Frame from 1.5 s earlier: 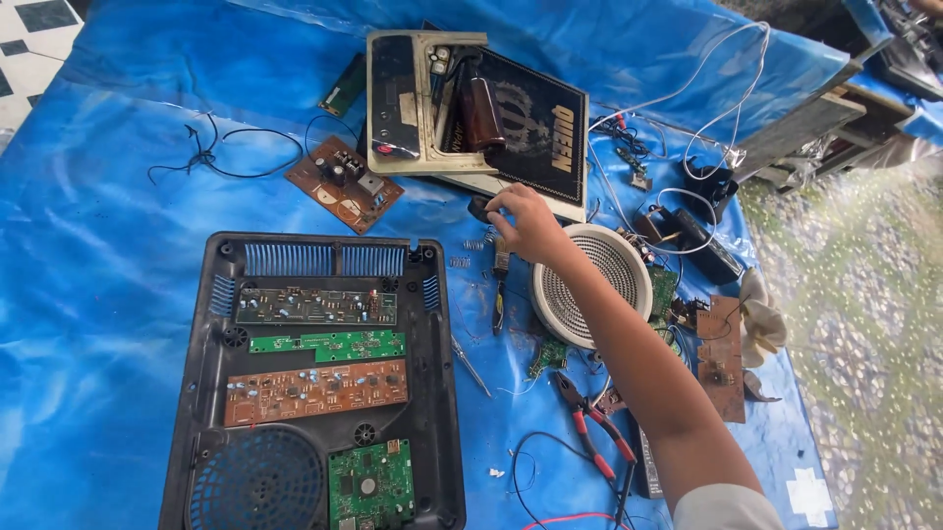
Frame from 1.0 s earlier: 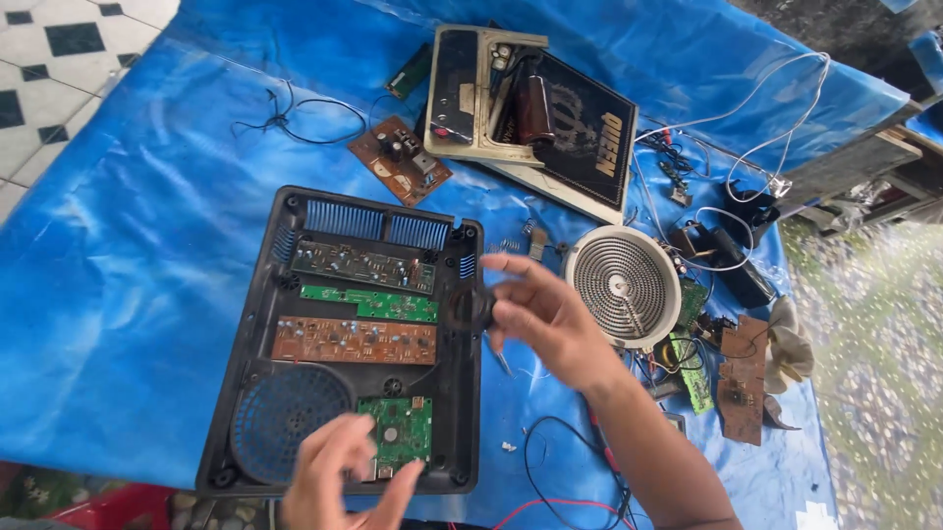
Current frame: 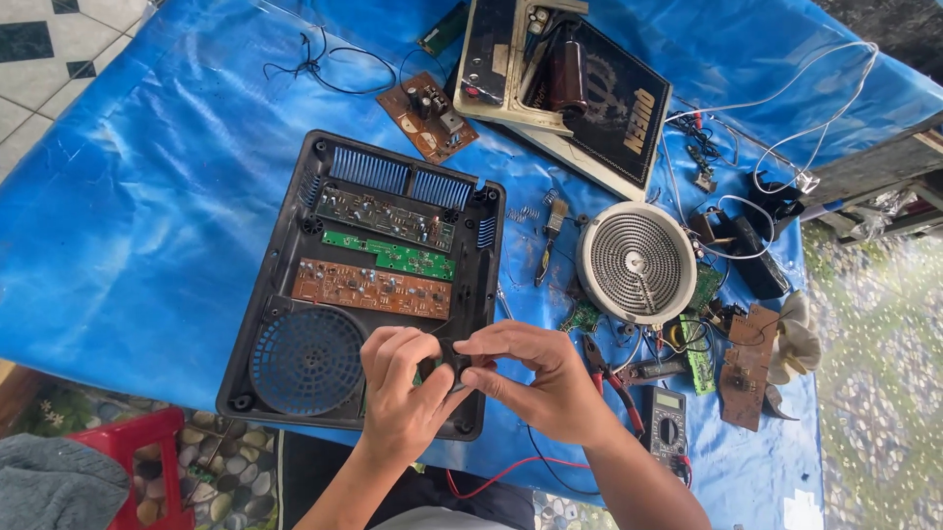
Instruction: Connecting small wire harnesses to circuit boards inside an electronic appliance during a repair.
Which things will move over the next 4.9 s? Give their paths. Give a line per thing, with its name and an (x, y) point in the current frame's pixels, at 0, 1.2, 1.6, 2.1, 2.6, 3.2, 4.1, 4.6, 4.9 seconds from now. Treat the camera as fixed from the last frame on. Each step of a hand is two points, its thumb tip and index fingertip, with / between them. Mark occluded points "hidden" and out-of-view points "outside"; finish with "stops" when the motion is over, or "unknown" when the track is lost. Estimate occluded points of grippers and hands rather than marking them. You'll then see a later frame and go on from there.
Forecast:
black electrical tape roll: (454, 362) (449, 388) (447, 378) (450, 383) (454, 385) (452, 385) (459, 384) (451, 372) (462, 357)
left hand: (484, 373)/(443, 379) (417, 356)/(458, 372) (426, 347)/(450, 354) (429, 347)/(449, 364) (441, 348)/(452, 363) (438, 344)/(453, 369) (440, 340)/(462, 374) (419, 330)/(459, 356) (424, 342)/(453, 339)
right hand: (470, 379)/(458, 347) (469, 418)/(460, 371) (464, 407)/(456, 368) (464, 411)/(462, 385) (474, 392)/(475, 387) (471, 395)/(463, 374) (479, 390)/(473, 354) (466, 400)/(463, 368) (465, 394)/(490, 356)

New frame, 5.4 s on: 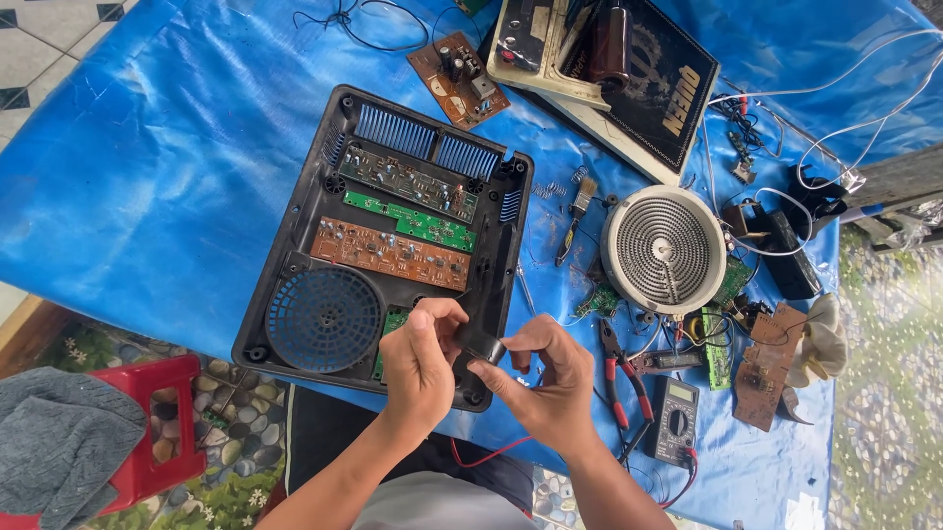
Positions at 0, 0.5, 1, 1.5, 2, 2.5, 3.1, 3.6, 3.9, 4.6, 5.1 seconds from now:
black electrical tape roll: (479, 343) (469, 350) (477, 356) (475, 362) (475, 367) (477, 366) (472, 366) (478, 367) (490, 361) (508, 352) (501, 354)
left hand: (421, 316)/(468, 326) (442, 301)/(472, 330) (458, 314)/(474, 335) (468, 315)/(472, 333) (467, 319)/(469, 343) (469, 320)/(472, 345) (461, 317)/(470, 350) (465, 314)/(476, 363) (468, 322)/(485, 346) (530, 373)/(501, 365) (524, 368)/(488, 367)
right hand: (475, 371)/(508, 355) (483, 382)/(476, 347) (495, 378)/(489, 362) (494, 365)/(496, 364) (492, 378)/(486, 365) (495, 366)/(497, 367) (493, 378)/(481, 358) (501, 370)/(500, 368) (521, 357)/(520, 354) (540, 336)/(535, 334) (543, 343)/(538, 343)

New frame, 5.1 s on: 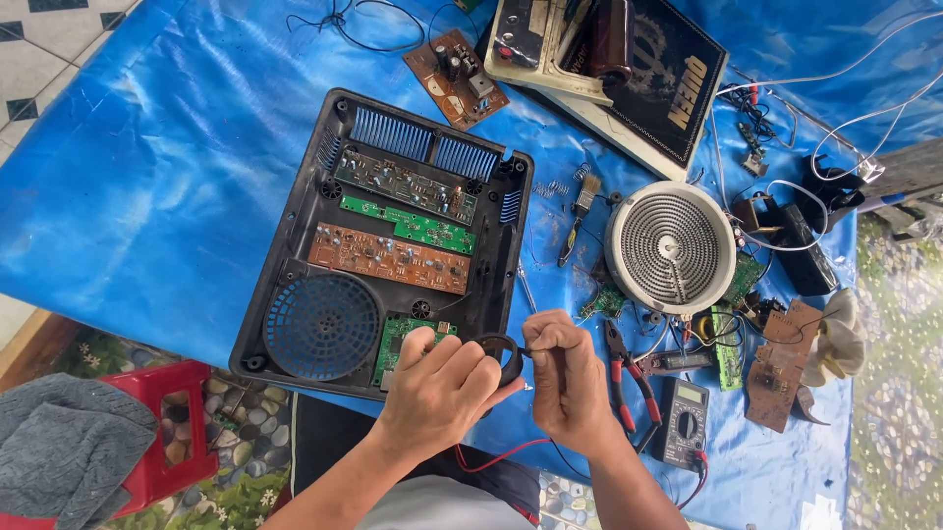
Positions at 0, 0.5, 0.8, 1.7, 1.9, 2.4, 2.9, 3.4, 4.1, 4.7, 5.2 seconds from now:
black electrical tape roll: (497, 361) (480, 344) (476, 341) (476, 350) (476, 355) (477, 362) (474, 368) (478, 355) (490, 357) (502, 380) (507, 453)
left hand: (521, 375)/(484, 374) (507, 355)/(478, 365) (500, 354)/(485, 355) (500, 356)/(484, 361) (518, 369)/(477, 381) (506, 362)/(471, 388) (494, 361)/(468, 388) (474, 361)/(472, 378) (527, 400)/(497, 372) (534, 411)/(516, 401) (485, 417)/(482, 428)
right hand: (540, 350)/(534, 350) (545, 354)/(539, 349) (527, 356)/(534, 335) (506, 365)/(502, 339) (507, 361)/(505, 349) (512, 369)/(507, 347) (501, 370)/(496, 351) (523, 360)/(515, 351) (521, 370)/(525, 364) (546, 387)/(548, 386) (666, 315)/(680, 309)

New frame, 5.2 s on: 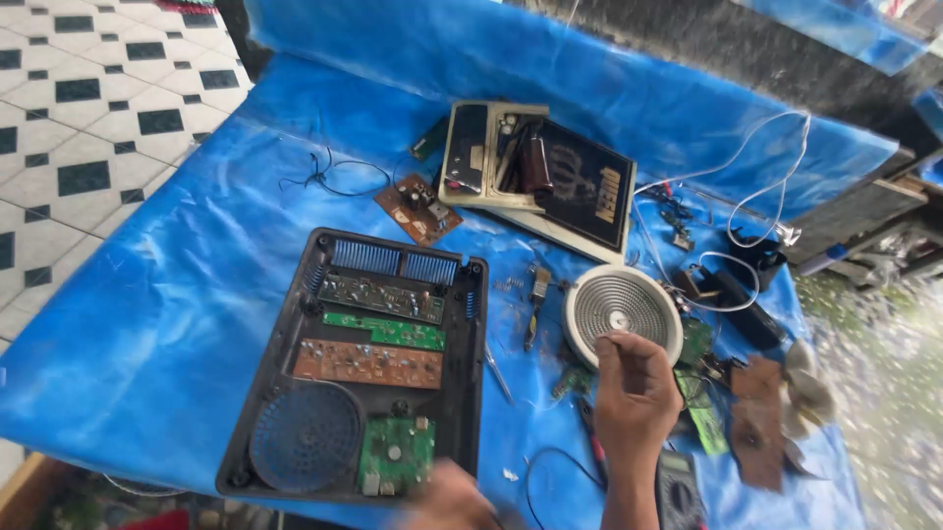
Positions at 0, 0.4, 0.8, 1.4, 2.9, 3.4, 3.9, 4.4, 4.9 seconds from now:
black electrical tape roll: (501, 520) (185, 253) (218, 257) (222, 219) stops
small piece of black tape: (606, 337) (571, 364) (579, 379) (573, 394) (532, 446) (489, 428) (471, 383) (463, 373) (455, 365)
short thin black wire: hidden hidden hidden hidden (462, 500) (460, 463) (446, 424) (436, 395) (427, 379)
left hand: (474, 483)/(472, 495) (220, 257)/(206, 276) (249, 257)/(234, 279) (250, 210)/(223, 212) (471, 513)/(467, 485) (473, 497)/(464, 453) (431, 445)/(443, 428) (433, 385)/(450, 367) (414, 374)/(433, 355)
right hand: (602, 346)/(612, 339) (574, 374)/(576, 364) (582, 390)/(584, 379) (575, 404)/(576, 398) (531, 460)/(549, 435) (474, 462)/(493, 427) (455, 408)/(471, 383) (432, 406)/(463, 373) (422, 391)/(458, 362)

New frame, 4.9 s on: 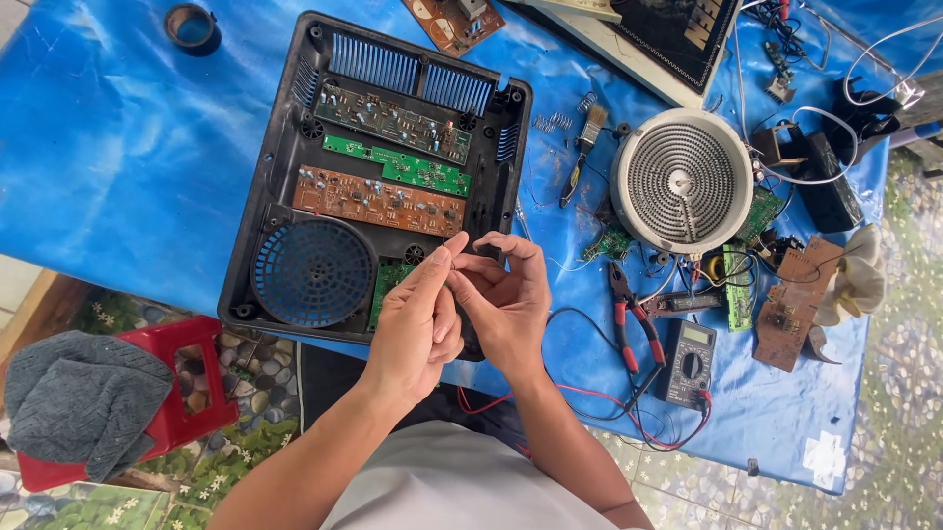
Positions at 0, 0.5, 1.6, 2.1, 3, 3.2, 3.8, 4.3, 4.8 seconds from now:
small piece of black tape: (489, 250) (497, 249) (492, 242) (491, 284) hidden hidden hidden hidden hidden
short thin black wire: (455, 262) (452, 251) (462, 250) (461, 281) (447, 289) stops
left hand: (441, 255)/(463, 234) (438, 242)/(451, 223) (441, 255)/(462, 241) (430, 273)/(433, 274) (422, 274)/(417, 281) (425, 277)/(424, 280) (423, 275)/(419, 280) stops
right hand: (449, 274)/(493, 247) (465, 267)/(503, 250) (465, 259)/(494, 240) (477, 287)/(473, 285) (458, 306)/(451, 299) (452, 301)/(441, 292) (453, 291)/(445, 289) stops

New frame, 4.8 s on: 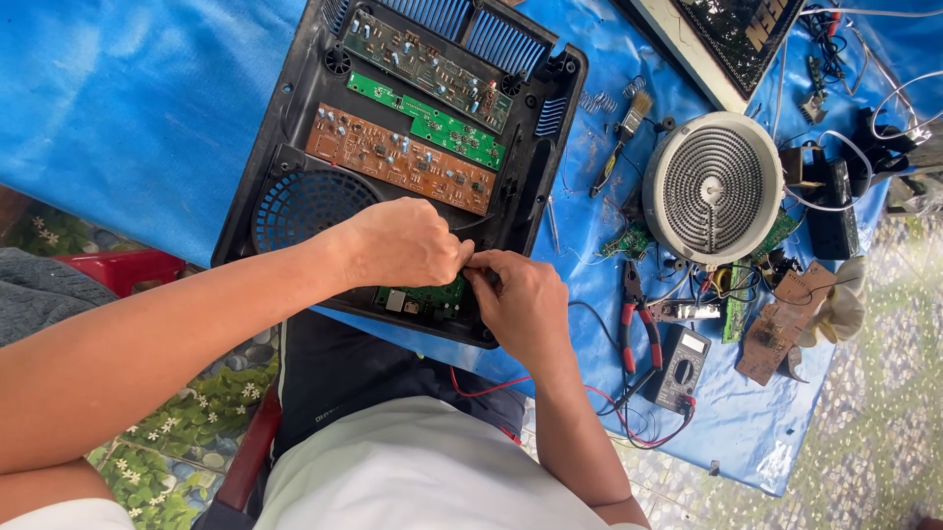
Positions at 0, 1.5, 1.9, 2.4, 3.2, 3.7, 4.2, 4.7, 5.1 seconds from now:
left hand: (440, 243)/(445, 249) (442, 240)/(447, 247) (440, 237)/(446, 245) (437, 240)/(433, 252) (411, 225)/(447, 215) (339, 209)/(348, 190) (382, 271)/(371, 250) (405, 292)/(390, 272) (404, 291)/(388, 273)
right hand: (478, 272)/(471, 264) (469, 276)/(460, 277) (463, 281)/(456, 275) (461, 282)/(454, 272) (451, 284)/(456, 268) (449, 286)/(452, 258) (450, 294)/(458, 269) (460, 297)/(485, 247) (463, 291)/(481, 243)

